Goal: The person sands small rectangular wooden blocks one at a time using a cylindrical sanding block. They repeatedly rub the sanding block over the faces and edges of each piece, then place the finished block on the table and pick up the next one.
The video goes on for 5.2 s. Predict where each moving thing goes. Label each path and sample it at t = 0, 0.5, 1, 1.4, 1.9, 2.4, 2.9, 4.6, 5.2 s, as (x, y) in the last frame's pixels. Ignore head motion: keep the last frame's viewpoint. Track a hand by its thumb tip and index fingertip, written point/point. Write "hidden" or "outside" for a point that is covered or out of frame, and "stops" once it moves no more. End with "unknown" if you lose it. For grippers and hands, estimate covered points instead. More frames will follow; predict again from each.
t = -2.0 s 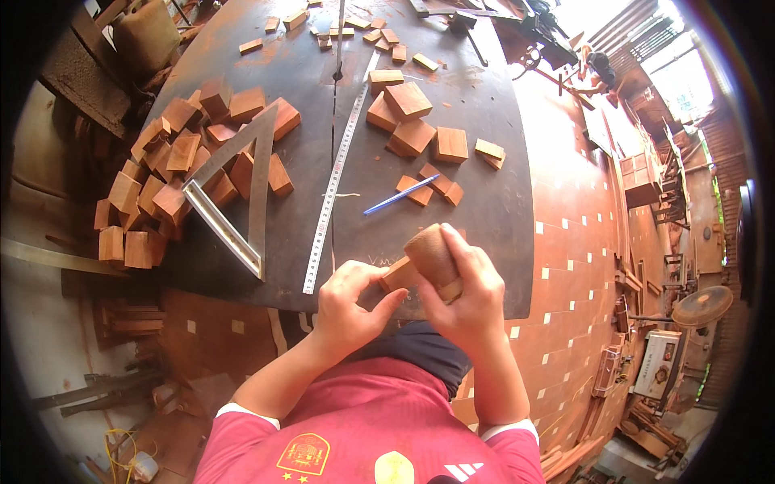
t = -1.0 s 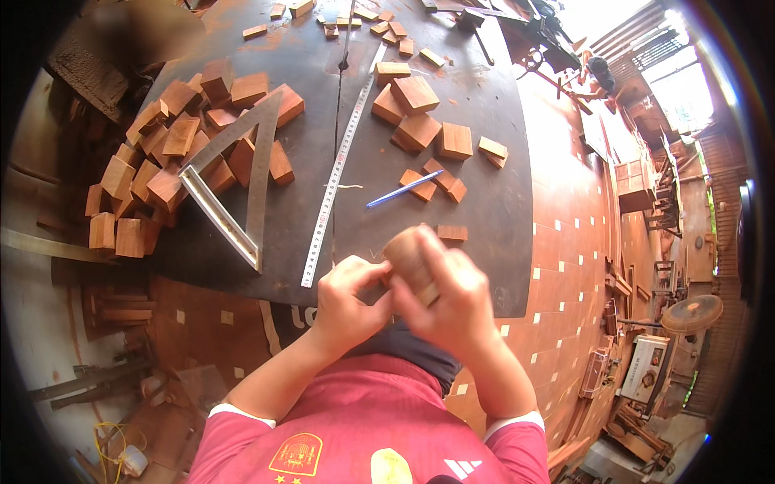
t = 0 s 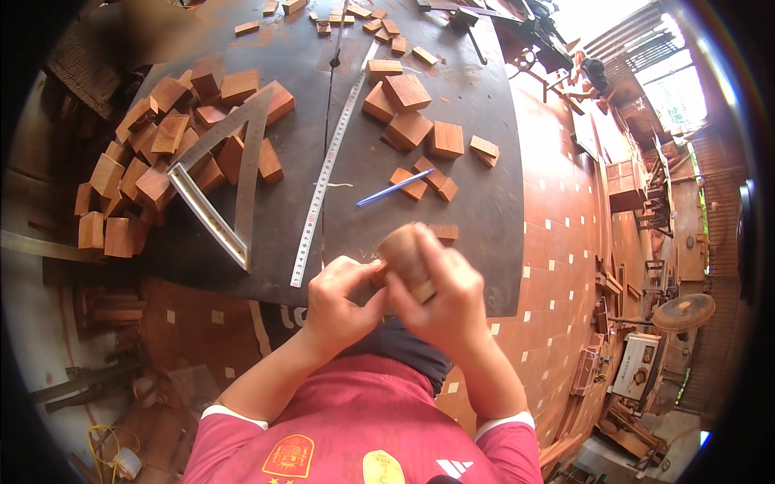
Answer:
cylindrical sanding block: (408, 260) (407, 261) (398, 269) (404, 267) (410, 258) (405, 257) (414, 252) (498, 345) (493, 332)
small rectangular wooden block: (378, 273) (377, 276) (378, 275) (379, 274) (380, 273) (376, 276) (379, 271) (447, 259) (439, 277)
left hand: (389, 286)/(381, 266) (388, 289)/(383, 265) (390, 292)/(378, 271) (388, 291)/(380, 269) (389, 290)/(379, 269) (391, 290)/(378, 272) (390, 290)/(378, 270) (443, 274)/(445, 247) (432, 306)/(439, 259)
right hand: (394, 276)/(420, 221) (395, 279)/(418, 224) (389, 284)/(417, 229) (388, 288)/(409, 233) (396, 278)/(418, 224) (391, 273)/(419, 222) (399, 266)/(428, 219) (487, 348)/(516, 330) (474, 337)/(512, 315)

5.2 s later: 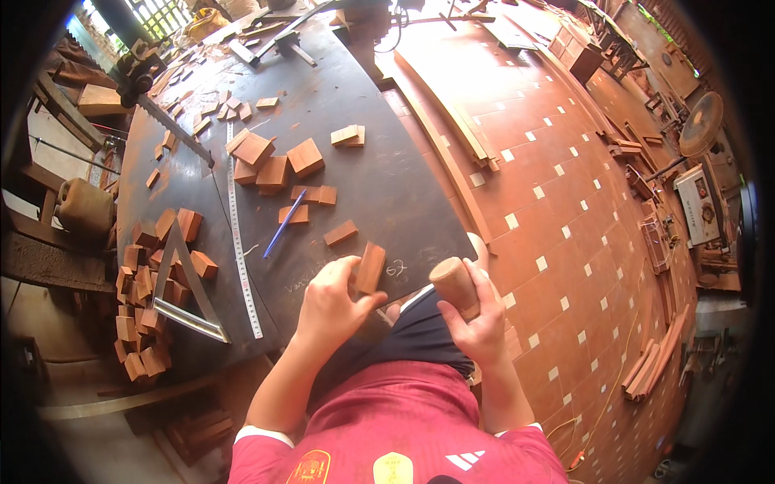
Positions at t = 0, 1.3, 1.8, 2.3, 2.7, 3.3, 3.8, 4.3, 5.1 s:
cylindrical sanding block: (455, 288) (379, 269) (387, 282) (407, 293) (405, 291) (405, 294) (397, 293) (396, 281) (406, 295)
right hand: (439, 303)/(465, 260) (375, 289)/(386, 234) (375, 298)/(393, 244) (393, 305)/(413, 255) (392, 304)/(413, 252) (390, 303)/(411, 252) (387, 304)/(403, 252) (384, 291)/(403, 240) (390, 304)/(409, 251)

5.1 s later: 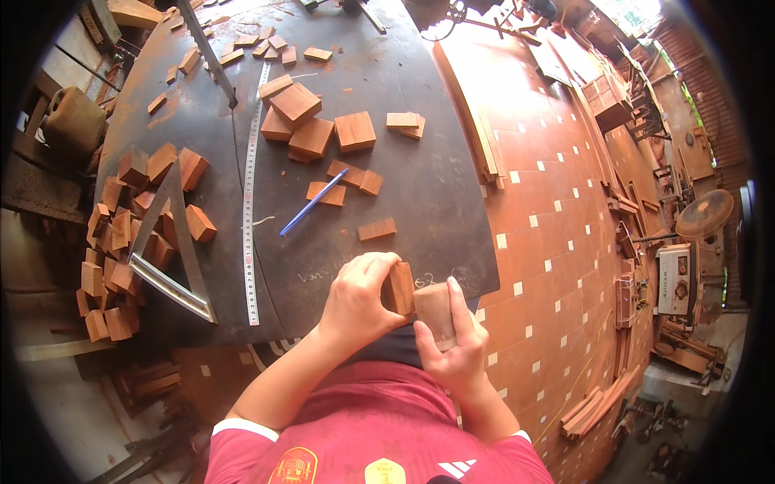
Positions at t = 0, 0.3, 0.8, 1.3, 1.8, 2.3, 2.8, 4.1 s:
cylindrical sanding block: (436, 315) (433, 303) (438, 318) (437, 315) (432, 308) (426, 286) (429, 279) (429, 271)
right hand: (415, 319)/(450, 271) (416, 314)/(450, 267) (421, 326)/(452, 280) (418, 322)/(452, 276) (416, 312)/(450, 263) (412, 299)/(444, 250) (415, 293)/(447, 246) (414, 288)/(445, 239)

